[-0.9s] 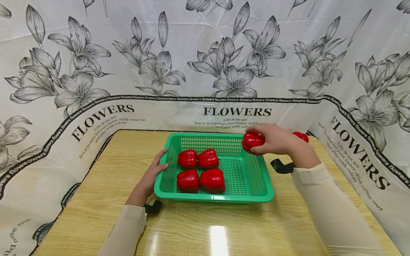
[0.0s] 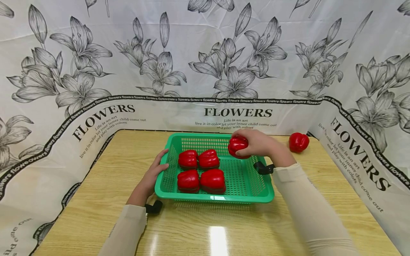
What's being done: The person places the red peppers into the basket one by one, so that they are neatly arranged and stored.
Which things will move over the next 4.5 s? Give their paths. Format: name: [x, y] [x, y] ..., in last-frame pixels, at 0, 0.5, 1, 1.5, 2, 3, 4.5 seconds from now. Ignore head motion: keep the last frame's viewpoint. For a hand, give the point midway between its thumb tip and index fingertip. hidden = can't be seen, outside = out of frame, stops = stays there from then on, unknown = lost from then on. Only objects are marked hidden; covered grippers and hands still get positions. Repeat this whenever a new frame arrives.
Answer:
red bell pepper: [240, 147] [236, 151] [234, 155] [233, 158] [232, 159] stops
right hand: [240, 145] [237, 150] [234, 154] [233, 157] [233, 159] [238, 153] [278, 139]

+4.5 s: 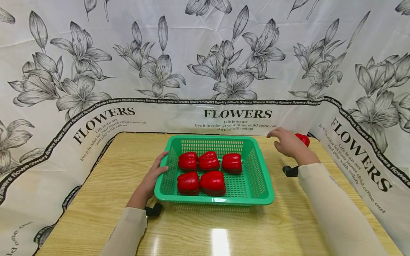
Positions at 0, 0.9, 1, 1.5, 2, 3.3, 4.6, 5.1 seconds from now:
red bell pepper: [301, 142] [301, 142] [301, 142] [296, 143] [297, 143] [297, 145] [291, 152] [286, 151]
right hand: [277, 140] [291, 142] [292, 143] [296, 144] [297, 144] [304, 142] [293, 151] [286, 150]

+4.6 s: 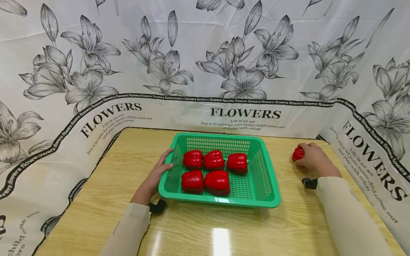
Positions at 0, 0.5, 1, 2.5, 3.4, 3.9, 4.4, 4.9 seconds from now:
red bell pepper: [300, 155] [294, 154] [291, 152] [278, 154] [257, 167] [249, 171] [245, 175] [243, 178]
right hand: [301, 153] [294, 152] [293, 150] [279, 152] [255, 167] [249, 170] [245, 175] [244, 179]

